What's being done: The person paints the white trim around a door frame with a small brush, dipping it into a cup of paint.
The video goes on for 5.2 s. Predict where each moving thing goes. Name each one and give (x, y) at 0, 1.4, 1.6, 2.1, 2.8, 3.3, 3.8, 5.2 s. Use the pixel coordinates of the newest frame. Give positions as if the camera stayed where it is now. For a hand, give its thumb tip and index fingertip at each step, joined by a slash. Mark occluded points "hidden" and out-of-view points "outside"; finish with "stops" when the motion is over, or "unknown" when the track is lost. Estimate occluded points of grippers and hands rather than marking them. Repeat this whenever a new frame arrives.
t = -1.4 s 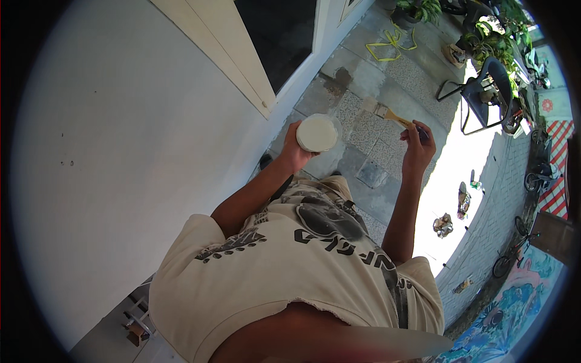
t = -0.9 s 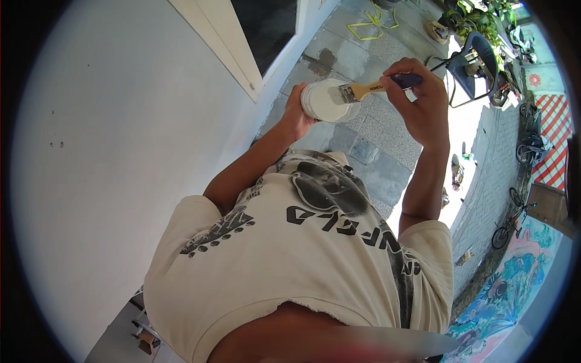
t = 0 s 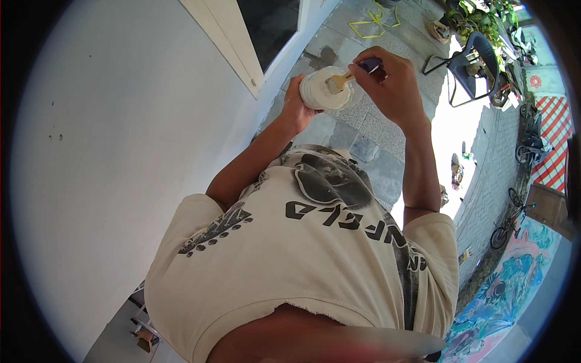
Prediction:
clear plastic cup of white paint: (326, 89) (317, 86) (315, 86) (312, 88) (290, 108) (263, 126) (261, 131) (259, 130)
small paintbrush with blue-tipped wooden handle: (347, 77) (340, 78) (341, 78) (349, 80) (337, 85) (291, 82) (277, 85) hidden
left hand: (300, 74)/(324, 75) (295, 77)/(315, 76) (293, 77)/(314, 76) (291, 78)/(312, 79) (276, 95)/(292, 95) (254, 107)/(270, 108) (252, 115)/(268, 113) (251, 116)/(268, 113)
right hand: (353, 73)/(358, 65) (348, 72)/(352, 67) (349, 71)/(353, 65) (365, 65)/(366, 68) (361, 83)/(349, 83) (297, 83)/(296, 82) (281, 86)/(281, 85) (289, 62)/(290, 62)

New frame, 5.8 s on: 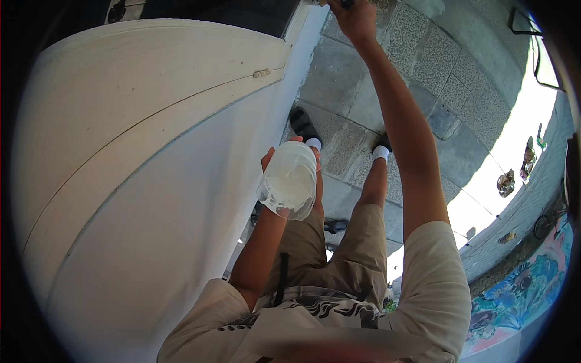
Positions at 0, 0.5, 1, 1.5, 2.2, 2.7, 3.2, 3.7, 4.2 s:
clear plastic cup of white paint: (289, 181) (288, 180) (288, 178) (285, 176) (291, 175) (293, 175) (293, 175) (297, 176) (304, 178)
small paintbrush with blue-tipped wooden handle: (324, 2) (313, 26) (310, 43) hidden hidden (327, 36) (305, 76) (339, 24) (312, 57)
left hand: (271, 148)/(300, 136) (271, 147)/(298, 136) (269, 145)/(298, 133) (265, 145)/(295, 133) (270, 142)/(303, 130) (271, 142)/(305, 130) (272, 139)/(306, 129) (281, 141)/(311, 132) (284, 142)/(317, 133)
right hand: (332, 1)/(335, 1) (322, 21)/(322, 24) (317, 37)/(321, 38) outside outside (333, 43)/(334, 39) (314, 79)/(314, 73) (340, 28)/(340, 24) (321, 62)/(319, 55)

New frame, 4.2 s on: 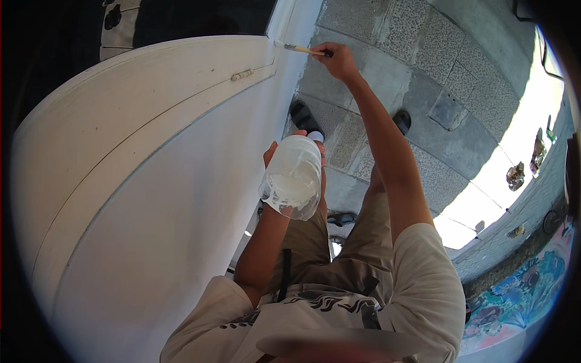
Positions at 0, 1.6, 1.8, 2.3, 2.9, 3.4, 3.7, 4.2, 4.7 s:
clear plastic cup of white paint: (292, 178) (295, 177) (295, 178) (315, 196) (383, 242) (355, 280) (337, 321) (320, 354) (310, 351)
small paintbrush with blue-tipped wooden handle: (304, 50) (329, 4) (314, 23) (373, 94) (497, 135) (528, 237) hidden outside outside
left hand: (272, 142)/(305, 132) (272, 142)/(306, 129) (273, 145)/(307, 131) (294, 159)/(335, 147) (374, 234)/(408, 218) (314, 280)/(372, 273) (297, 323)/(340, 321) (274, 353)/(304, 357) (271, 350)/(295, 355)
right hand: (314, 54)/(312, 47) (330, 19)/(327, 13) (321, 32)/(319, 24) (377, 109)/(378, 98) (501, 156)/(503, 142) (547, 243)/(549, 225) unknown

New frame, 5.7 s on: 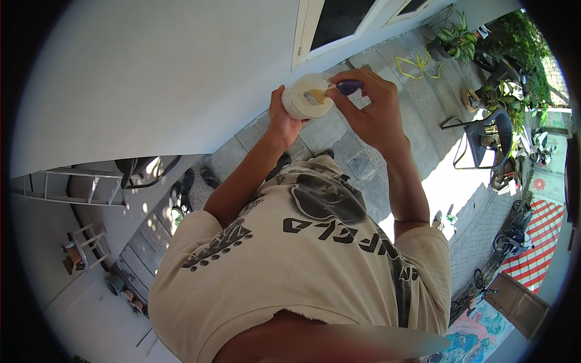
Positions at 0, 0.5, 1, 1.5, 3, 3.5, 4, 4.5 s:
clear plastic cup of white paint: (307, 97) (307, 91) (315, 85) (345, 82) (308, 78) (313, 78) (308, 80) (315, 79)
small paintbrush with blue-tipped wooden handle: (323, 93) (329, 91) (354, 80) (397, 74) (321, 65) (322, 65) (323, 64) (307, 73)
left hand: (281, 86)/(309, 83) (279, 81)/(304, 80) (294, 75)/(313, 75) (326, 69)/(345, 71) (307, 66)/(319, 73) (311, 68)/(322, 75) (307, 67)/(318, 77) (314, 69)/(325, 76)
right hand: (332, 95)/(335, 83) (340, 94)/(342, 82) (363, 87)/(368, 76) (402, 84)/(407, 74) (323, 73)/(324, 68) (341, 65)/(342, 62) (327, 69)/(325, 64) (314, 78)/(312, 73)

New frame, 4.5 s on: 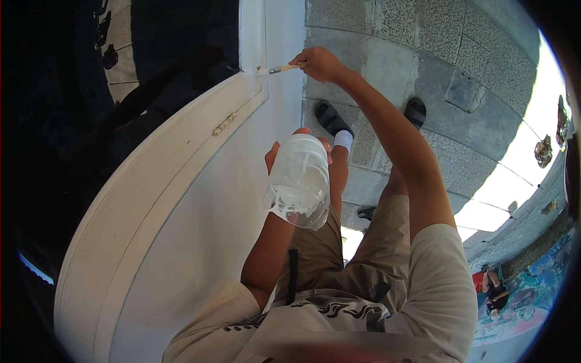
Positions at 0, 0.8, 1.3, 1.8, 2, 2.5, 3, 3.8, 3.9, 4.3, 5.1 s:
clear plastic cup of white paint: (298, 181) (304, 185) (299, 185) (299, 186) (298, 188) (301, 192) (303, 193) (297, 194) (295, 195) stops
small paintbrush with blue-tipped wooden handle: (285, 68) (285, 72) (284, 64) (288, 25) (285, 49) (285, 68) (286, 87) (290, 81) (283, 68) outside outside
left hand: (276, 143)/(307, 129) (277, 144)/(314, 130) (273, 147)/(305, 133) (272, 149)/(307, 134) (274, 151)/(305, 137) (274, 156)/(308, 141) (277, 156)/(308, 141) (269, 159)/(299, 143) (267, 162)/(296, 145) (267, 158)/(295, 141) (264, 159)/(292, 143)
right hand: (303, 63)/(291, 58) (304, 70)/(291, 66) (300, 69)/(289, 61) (306, 31)/(295, 23) (302, 58)/(292, 49) outside (306, 84)/(292, 81) (304, 73)/(291, 69) (299, 68)/(286, 64) outside (307, 4)/outside

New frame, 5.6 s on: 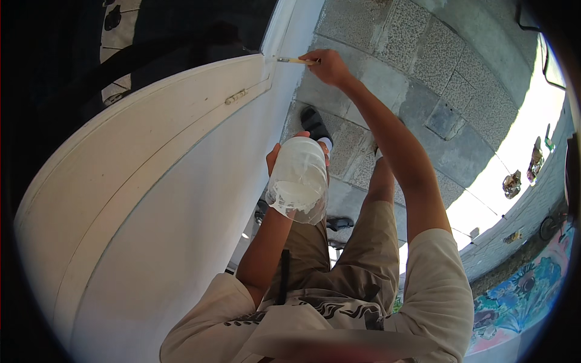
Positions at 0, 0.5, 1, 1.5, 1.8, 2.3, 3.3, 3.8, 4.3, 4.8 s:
clear plastic cup of white paint: (298, 180) (296, 182) (295, 185) (295, 184) (293, 187) (297, 183) (304, 195) (320, 202) (355, 210) (412, 258)
small paintbrush with blue-tipped wooden handle: (295, 61) (298, 43) (315, 10) (304, 49) (310, 27) (291, 74) (317, 21) (382, 81) (449, 145) hidden
left hand: (274, 143)/(307, 132) (271, 147)/(304, 135) (271, 150)/(303, 137) (270, 151)/(301, 138) (267, 154)/(298, 140) (274, 150)/(305, 137) (281, 162)/(311, 151) (297, 172)/(333, 157) (348, 187)/(373, 165) (384, 240)/(443, 223)
right hand: (310, 65)/(301, 59) (307, 56)/(302, 45) (329, 15)/(322, 6) (312, 58)/(307, 48) (320, 34)/(316, 24) (302, 79)/(297, 70) (323, 33)/(321, 22) (384, 97)/(382, 83) (448, 161)/(447, 144) unknown

